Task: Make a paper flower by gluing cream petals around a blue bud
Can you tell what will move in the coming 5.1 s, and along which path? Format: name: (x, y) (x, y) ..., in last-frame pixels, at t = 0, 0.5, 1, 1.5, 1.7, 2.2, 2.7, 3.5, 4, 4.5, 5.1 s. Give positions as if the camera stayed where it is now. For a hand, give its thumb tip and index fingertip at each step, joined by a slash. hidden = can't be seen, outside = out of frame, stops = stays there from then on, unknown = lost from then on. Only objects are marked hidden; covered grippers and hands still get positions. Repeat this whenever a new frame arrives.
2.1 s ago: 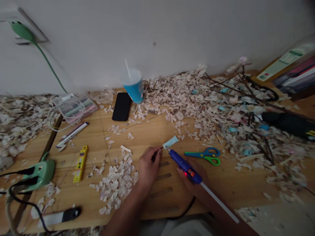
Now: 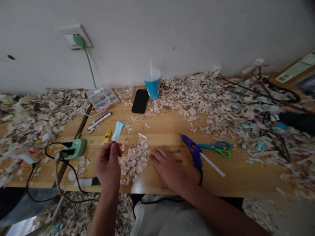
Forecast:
blue paper bud on a stem: (118, 132) (113, 129) (118, 128) (157, 136) (165, 137) (171, 142) (176, 143) (178, 145) (175, 139) (183, 141) (184, 144)
cream petal: hidden hidden hidden hidden (170, 154) (180, 159) (181, 153) (182, 156) (177, 147) (186, 149) (186, 155)
left hand: (116, 143)/(116, 142) (113, 140)/(113, 140) (117, 139)/(118, 139) (159, 148)/(157, 149) (160, 149)/(160, 154) (164, 155)/(164, 156) (169, 153)/(170, 153) (170, 156)/(171, 158) (170, 150)/(170, 152) (175, 151)/(176, 150) (176, 154)/(178, 153)
right hand: (152, 164)/(149, 160) (137, 163)/(135, 160) (137, 156)/(137, 156) (171, 159)/(165, 155) (176, 159)/(171, 157) (189, 162)/(179, 162) (188, 157)/(182, 158) (189, 160)/(182, 159) (194, 157)/(194, 140) (192, 153)/(190, 149) (202, 163)/(188, 160)

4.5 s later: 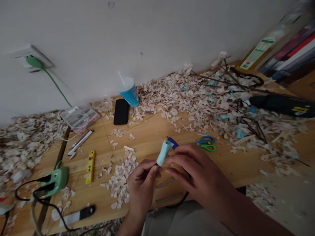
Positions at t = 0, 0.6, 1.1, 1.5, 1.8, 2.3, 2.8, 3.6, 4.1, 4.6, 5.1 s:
blue hot glue gun: (174, 144) (174, 144) (174, 144) (174, 144) (174, 144) (174, 144) (180, 154) (187, 171) (178, 161) stops
blue paper bud on a stem: (164, 152) (165, 156) (165, 157) (166, 153) (167, 152) (167, 155) (159, 144) (162, 140) (166, 141) stops
cream petal: (166, 163) (166, 171) (165, 172) (166, 169) (167, 170) (166, 172) (153, 154) (154, 137) (158, 139) stops
left hand: (158, 165)/(159, 164) (158, 169)/(160, 168) (159, 173)/(160, 170) (161, 170)/(163, 167) (161, 166)/(164, 163) (159, 169)/(160, 165) (151, 157)/(153, 154) (152, 150)/(155, 147) (156, 150)/(158, 147) stops
right hand: (171, 168)/(168, 164) (178, 182)/(165, 179) (176, 186)/(164, 179) (179, 182)/(168, 174) (178, 182)/(168, 170) (182, 187)/(177, 168) (190, 173)/(188, 155) (181, 173)/(179, 168) (175, 165)/(176, 167) (175, 164)/(176, 166) (176, 165)/(178, 167)

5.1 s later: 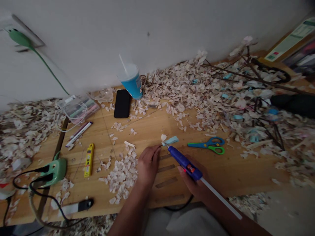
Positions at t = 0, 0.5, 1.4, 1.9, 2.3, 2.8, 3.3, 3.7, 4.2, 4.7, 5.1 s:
blue hot glue gun: (185, 164) (185, 164) (182, 163) (186, 152) stops
blue paper bud on a stem: (171, 140) (171, 140) (167, 138) (90, 149) (48, 159) (48, 161) (104, 149) (117, 140) (104, 144) (95, 151) (105, 149)
left hand: (159, 150)/(161, 146) (159, 150)/(162, 147) (156, 149)/(159, 146) (89, 168)/(87, 162) (55, 175)/(55, 169) (60, 176)/(62, 171) (100, 165)/(101, 159) (111, 157)/(113, 151) (100, 161)/(101, 155) (90, 168)/(92, 162) (98, 166)/(100, 160)
right hand: (179, 167)/(182, 170) (179, 169)/(182, 170) (178, 168)/(180, 170) (183, 160)/(186, 152) (153, 191)/(151, 192) (122, 170)/(122, 172) (129, 163)/(124, 161) (145, 160)/(139, 160) (150, 177)/(147, 173) (131, 181)/(131, 179) (118, 175)/(118, 176)

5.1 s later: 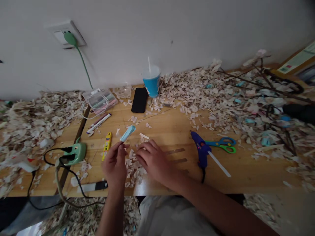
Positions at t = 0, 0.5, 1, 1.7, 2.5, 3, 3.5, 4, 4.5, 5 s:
blue paper bud on a stem: (127, 134) (162, 133) (166, 132) (174, 142) (172, 152) (174, 153) (177, 158) (173, 164) (179, 195) (178, 180)
cream petal: hidden hidden hidden (168, 156) (166, 166) (167, 166) (172, 170) (174, 176) (186, 179) (175, 159)
cream petal: hidden (165, 148) (172, 145) (183, 150) (188, 163) (189, 161) (186, 167) (184, 171) (180, 170) (166, 162)
left hand: (122, 146)/(122, 142) (157, 145)/(156, 142) (167, 146)/(164, 143) (168, 152)/(164, 151) (173, 154)/(170, 152) (173, 156)/(169, 153) (173, 159)/(171, 158) (170, 161)/(171, 159) (177, 175)/(174, 168) (157, 165)/(157, 163)
right hand: (137, 157)/(136, 159) (166, 146)/(166, 147) (176, 147)/(175, 143) (191, 167)/(185, 156) (202, 184)/(191, 169) (204, 181)/(191, 169) (199, 177)/(196, 172) (197, 186)/(210, 164) (213, 177)/(212, 159) (217, 177)/(211, 160)

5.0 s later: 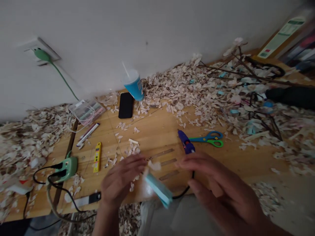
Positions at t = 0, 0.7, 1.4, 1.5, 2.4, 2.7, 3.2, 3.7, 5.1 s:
blue paper bud on a stem: (158, 189) (132, 138) (143, 145) (142, 145) (142, 148) (146, 149) (146, 151) (146, 151) (147, 176)
cream petal: (156, 167) hidden hidden hidden hidden (139, 159) (137, 158) (138, 161) (149, 187)
cream petal: (147, 170) hidden hidden hidden hidden (142, 165) (142, 166) (146, 166) (156, 176)
cream petal: hidden (151, 164) (158, 170) (159, 167) (152, 165) (151, 164) (149, 165) (151, 163) (156, 166)
left hand: (136, 175)/(138, 174) (134, 149)/(132, 150) (149, 156)/(145, 158) (150, 156)/(145, 157) (154, 159)/(149, 159) (154, 164)/(149, 160) (152, 165)/(148, 164) (151, 163)/(145, 166) (148, 164)/(144, 168)
right hand: (188, 183)/(181, 167) (156, 171)/(153, 166) (158, 172)/(158, 170) (160, 169)/(161, 166) (160, 177)/(152, 168) (160, 177)/(150, 167) (157, 172)/(147, 167) (156, 165)/(149, 163) (164, 162)/(163, 174)

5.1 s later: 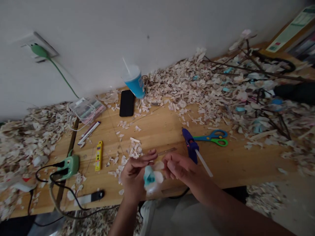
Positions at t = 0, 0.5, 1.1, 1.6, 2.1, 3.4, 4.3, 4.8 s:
blue paper bud on a stem: (150, 176) (153, 204) (165, 217) (171, 209) (168, 205) (167, 208) (167, 209) (166, 214)
cream petal: (152, 188) (161, 192) hidden hidden hidden hidden hidden hidden
cream petal: (158, 177) (154, 177) (152, 192) hidden hidden (159, 206) (159, 206) (158, 209)
left hand: (150, 164)/(146, 168) (150, 174)/(147, 181) (159, 178)/(157, 183) (151, 176)/(156, 175) (147, 178)/(156, 178) (150, 184)/(156, 188) (151, 184)/(158, 187) (152, 185)/(160, 186)
right hand: (167, 163)/(166, 174) (165, 188)/(159, 177) (170, 190)/(166, 188) (172, 189)/(165, 186) (173, 193)/(162, 193) (170, 195)/(163, 195) (172, 197)/(163, 195) (169, 199)/(162, 198)

